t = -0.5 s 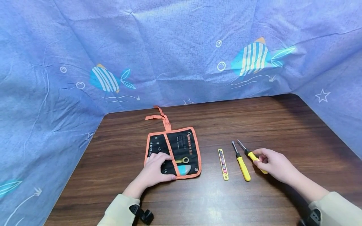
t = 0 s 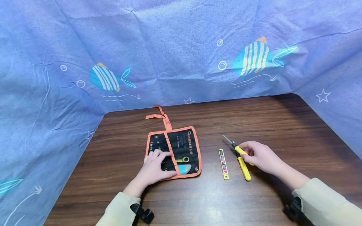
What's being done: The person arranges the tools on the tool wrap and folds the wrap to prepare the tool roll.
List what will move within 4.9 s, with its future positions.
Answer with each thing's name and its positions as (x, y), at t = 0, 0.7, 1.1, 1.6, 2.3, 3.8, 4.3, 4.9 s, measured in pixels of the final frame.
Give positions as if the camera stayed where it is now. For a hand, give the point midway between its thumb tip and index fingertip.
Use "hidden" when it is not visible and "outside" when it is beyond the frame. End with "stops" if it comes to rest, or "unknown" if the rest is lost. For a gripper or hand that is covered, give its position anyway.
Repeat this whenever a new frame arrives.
yellow-handled screwdriver: (239, 150) (216, 148) (201, 150) (192, 153) (188, 150) (177, 151) stops
right hand: (242, 152) (221, 151) (206, 153) (196, 156) (191, 152) (189, 151) (186, 151) (185, 153)

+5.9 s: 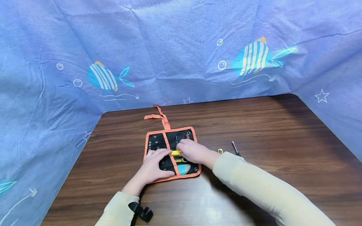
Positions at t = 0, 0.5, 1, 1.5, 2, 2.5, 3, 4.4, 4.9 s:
yellow-handled flathead screwdriver: (236, 151) (236, 151) (236, 151) (236, 151) (236, 151) (236, 151) (236, 151) (245, 165) (245, 164)
right hand: (179, 155) (180, 154) (180, 154) (178, 154) (180, 150) (202, 145) (225, 149) (244, 166) (244, 166)

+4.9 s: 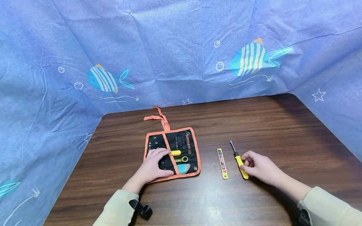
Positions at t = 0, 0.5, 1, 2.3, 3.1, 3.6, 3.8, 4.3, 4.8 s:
yellow-handled flathead screwdriver: (239, 161) (239, 160) (239, 159) (211, 142) (203, 143) (198, 143) (195, 145) (187, 146) (185, 146)
right hand: (242, 165) (242, 165) (243, 164) (219, 146) (208, 147) (203, 148) (200, 149) (193, 148) (191, 147)

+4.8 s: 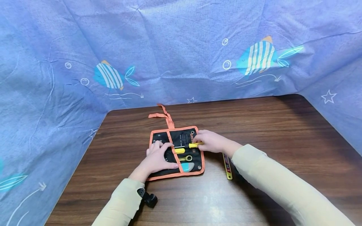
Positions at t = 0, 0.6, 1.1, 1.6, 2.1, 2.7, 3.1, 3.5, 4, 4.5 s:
yellow-handled flathead screwdriver: (191, 146) (185, 145) (181, 144) stops
right hand: (196, 146) (189, 145) (193, 144) (187, 145) (184, 145) (187, 146) (184, 145) (181, 145) (181, 144) (192, 141)

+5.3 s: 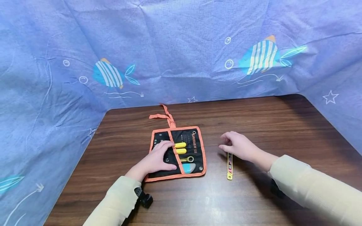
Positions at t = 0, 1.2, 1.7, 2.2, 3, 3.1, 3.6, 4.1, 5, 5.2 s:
flat yellow blade case: (230, 164) (231, 163) (226, 161) (213, 146) (199, 137) (198, 136) (185, 138) (178, 138) (177, 135) (179, 135)
right hand: (221, 144) (228, 158) (225, 157) (217, 146) (201, 137) (199, 136) (189, 139) (182, 141) (181, 138) (188, 137)

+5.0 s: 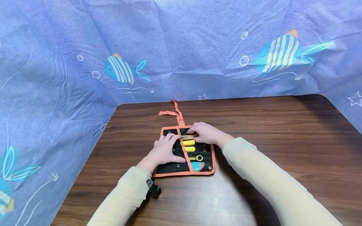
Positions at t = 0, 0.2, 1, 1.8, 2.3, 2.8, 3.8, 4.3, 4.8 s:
right hand: (190, 137) (197, 136) (202, 138) (200, 137) (193, 138) (197, 139) (187, 139) stops

